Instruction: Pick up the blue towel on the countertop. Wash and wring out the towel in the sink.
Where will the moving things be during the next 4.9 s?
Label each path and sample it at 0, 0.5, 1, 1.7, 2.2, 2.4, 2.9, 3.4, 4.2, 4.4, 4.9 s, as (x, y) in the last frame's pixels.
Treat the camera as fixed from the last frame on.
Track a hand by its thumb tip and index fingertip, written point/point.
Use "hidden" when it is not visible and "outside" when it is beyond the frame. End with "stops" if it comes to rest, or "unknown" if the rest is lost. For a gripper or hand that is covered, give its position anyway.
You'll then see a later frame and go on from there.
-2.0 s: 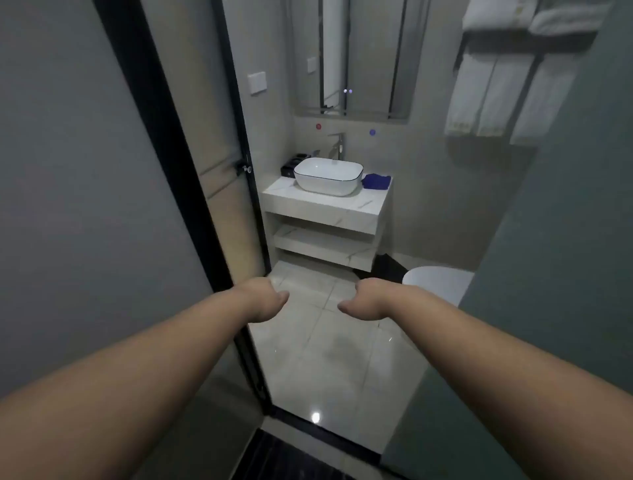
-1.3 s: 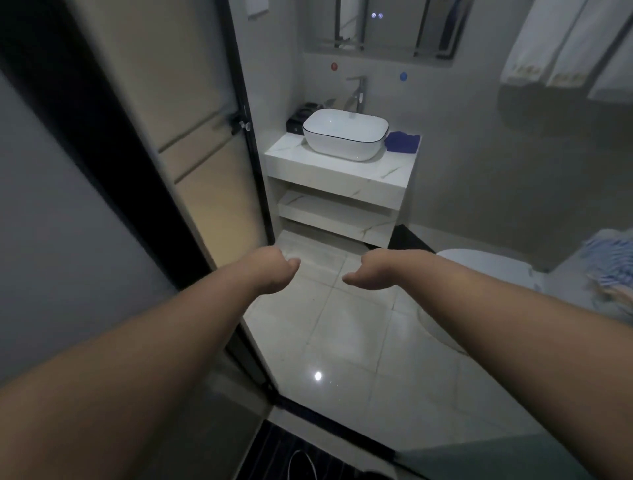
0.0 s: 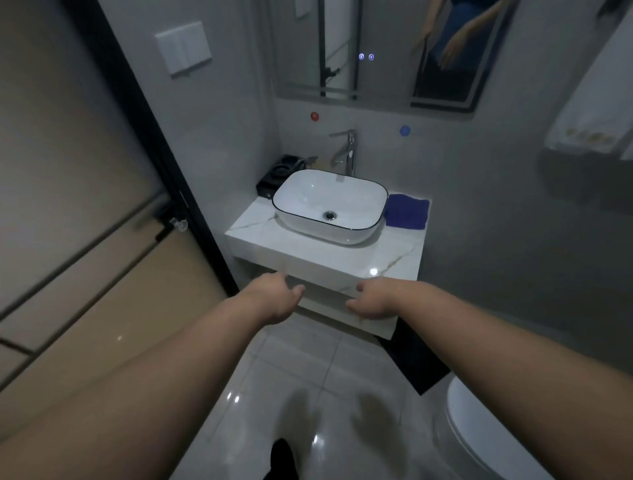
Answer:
blue towel: (407, 212) (407, 212) (407, 212) (407, 212) (407, 212) (407, 212) (406, 215) (408, 221) (325, 184) (322, 200) (333, 199)
left hand: (300, 285)/(282, 276) (300, 204)/(292, 200) (328, 175)/(321, 175) (310, 170)/(309, 168) (314, 182)/(318, 182) (319, 184)/(320, 189) (315, 204)/(319, 200) (320, 192)/(326, 190) (331, 165)/(335, 174) (325, 179)/(326, 187) (332, 180)/(335, 185)
right hand: (348, 299)/(361, 286) (341, 213)/(351, 215) (359, 180)/(367, 182) (336, 163)/(342, 166) (386, 167)/(382, 168) (398, 197)/(391, 195) (389, 220)/(403, 215) (394, 213)/(403, 211) (336, 151)/(337, 159) (337, 138)/(341, 126) (334, 126)/(340, 124)

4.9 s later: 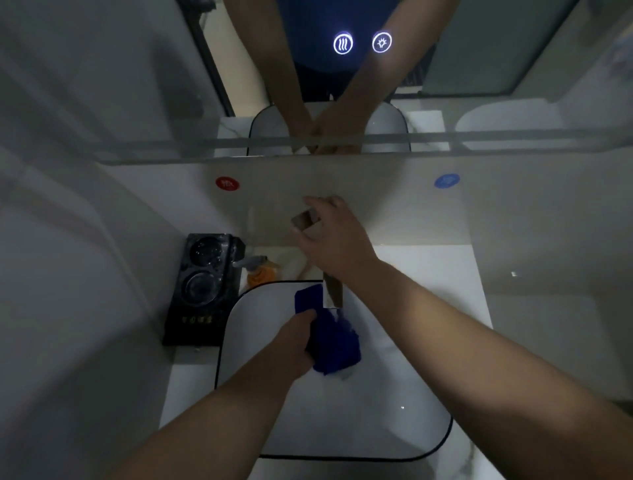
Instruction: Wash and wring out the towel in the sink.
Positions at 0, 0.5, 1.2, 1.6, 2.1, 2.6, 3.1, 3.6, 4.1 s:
blue towel: (329, 335) (346, 344) (325, 337) (331, 335) (328, 338) (324, 353) (306, 362) (310, 356) (349, 356)
left hand: (324, 325)/(328, 320) (353, 312)/(363, 332) (336, 304)/(337, 313) (327, 303)/(331, 309) (342, 312)/(348, 321) (350, 339)/(334, 339) (323, 362)/(285, 331) (319, 353)/(319, 338) (366, 376)/(353, 325)
right hand: (293, 227)/(302, 204) (336, 305)/(329, 325) (335, 302)/(326, 309) (318, 310)/(314, 325) (341, 310)/(333, 316) (308, 237)/(297, 222) (306, 278)/(290, 234) (285, 312)/(301, 291) (333, 308)/(335, 313)

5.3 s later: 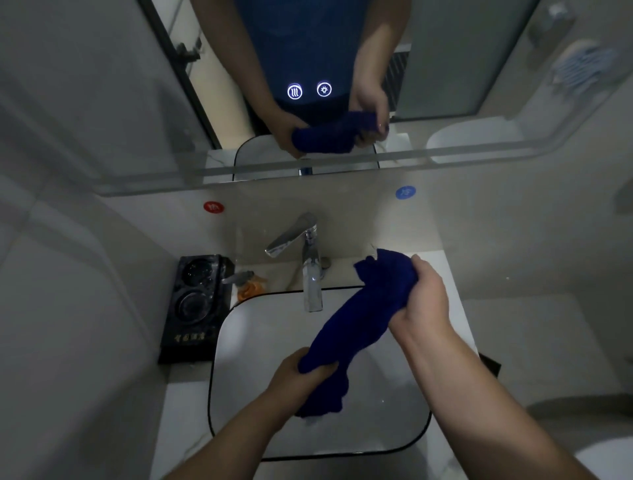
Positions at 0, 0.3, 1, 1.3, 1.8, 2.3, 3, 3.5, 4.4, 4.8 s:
blue towel: (352, 327) (337, 353) (318, 377) (312, 396) (314, 385) (312, 368) (303, 376) (313, 380) (322, 369) (309, 395)
left hand: (344, 364)/(333, 358) (320, 331)/(348, 366) (332, 349)/(342, 373) (348, 385)/(336, 393) (325, 396)/(321, 388) (297, 388)/(301, 361) (331, 381)/(329, 382) (319, 400)/(315, 394) (316, 388)/(309, 379) (341, 405)/(336, 407)
right hand: (408, 257)/(384, 256) (349, 298)/(346, 314) (350, 356)/(330, 322) (328, 398)/(305, 341) (333, 392)/(314, 353) (317, 394)/(323, 387) (326, 380)/(312, 328) (336, 386)/(316, 358) (330, 391)/(335, 336) (331, 389)/(317, 344)

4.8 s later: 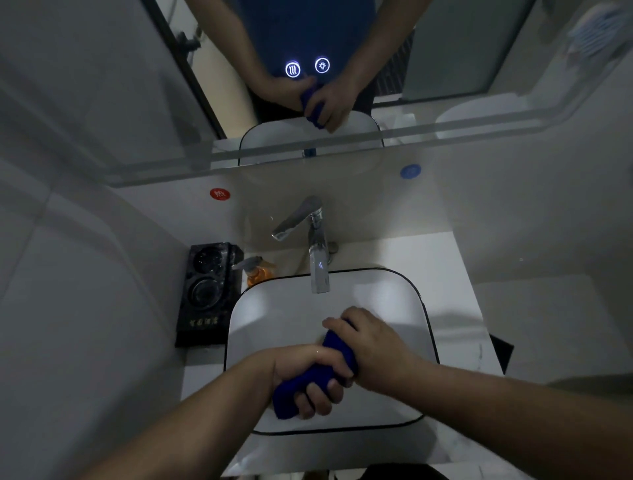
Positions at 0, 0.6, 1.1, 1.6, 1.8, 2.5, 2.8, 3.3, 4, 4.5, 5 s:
blue towel: (318, 371) (329, 365) (335, 336) (334, 329) (335, 331) (344, 325) (338, 338) (320, 329) (308, 323) (399, 305) (382, 307)
left hand: (350, 380)/(344, 382) (341, 385)/(334, 380) (344, 355)/(327, 325) (320, 338)/(312, 316) (320, 332)/(317, 311) (342, 284)/(334, 292) (337, 276)/(323, 293) (315, 317)/(298, 327) (282, 285)/(309, 280) (274, 298)/(286, 288) (299, 279)/(317, 274)
right hand: (340, 367)/(325, 324) (351, 369)/(333, 346) (349, 347)/(349, 337) (336, 342)/(334, 321) (335, 342)/(342, 328) (334, 352)/(338, 336) (323, 362)/(321, 346) (337, 324)/(350, 291) (334, 293)/(328, 323) (448, 214)/(422, 251) (401, 190)/(381, 233)

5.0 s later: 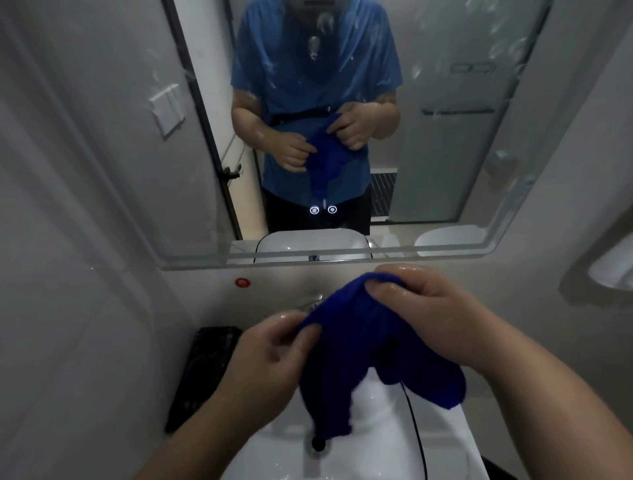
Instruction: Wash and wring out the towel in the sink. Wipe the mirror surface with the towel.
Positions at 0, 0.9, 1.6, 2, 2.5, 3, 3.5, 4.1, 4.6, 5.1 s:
blue towel: (364, 344) hidden (391, 154) outside outside outside outside (442, 20) (585, 45) (437, 3)

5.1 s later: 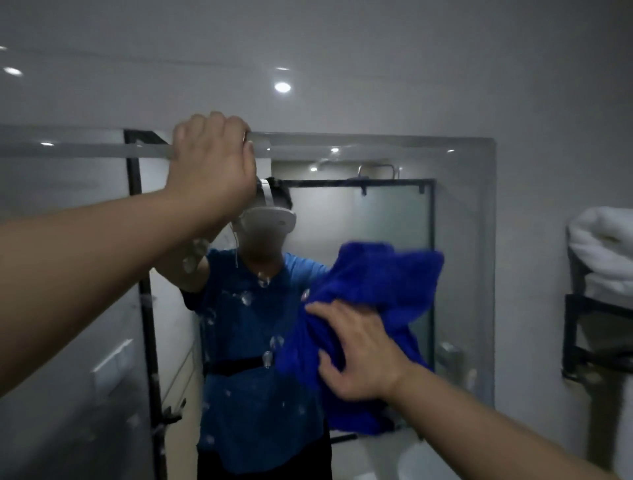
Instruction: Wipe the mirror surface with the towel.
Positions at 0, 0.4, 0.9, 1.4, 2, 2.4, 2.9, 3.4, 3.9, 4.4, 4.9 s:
blue towel: (361, 332) (429, 330) (285, 310) (343, 308) (318, 402) (315, 283) (356, 254) (320, 321) (322, 285) (339, 276) (360, 254)
left hand: (250, 143)/(241, 137) (290, 186)/(244, 139) (284, 188)/(240, 143) (266, 143)/(245, 139) (242, 169)/(242, 141) stops
right hand: (322, 358)/(311, 308) (388, 307)/(395, 265) (261, 272)/(273, 247) (315, 279)/(315, 250) (294, 384)/(300, 355) (287, 243)/(309, 224) (344, 198)/(369, 193) (293, 284)/(306, 262) (302, 226)/(324, 220) (319, 222)/(338, 216) (342, 188)/(367, 181)

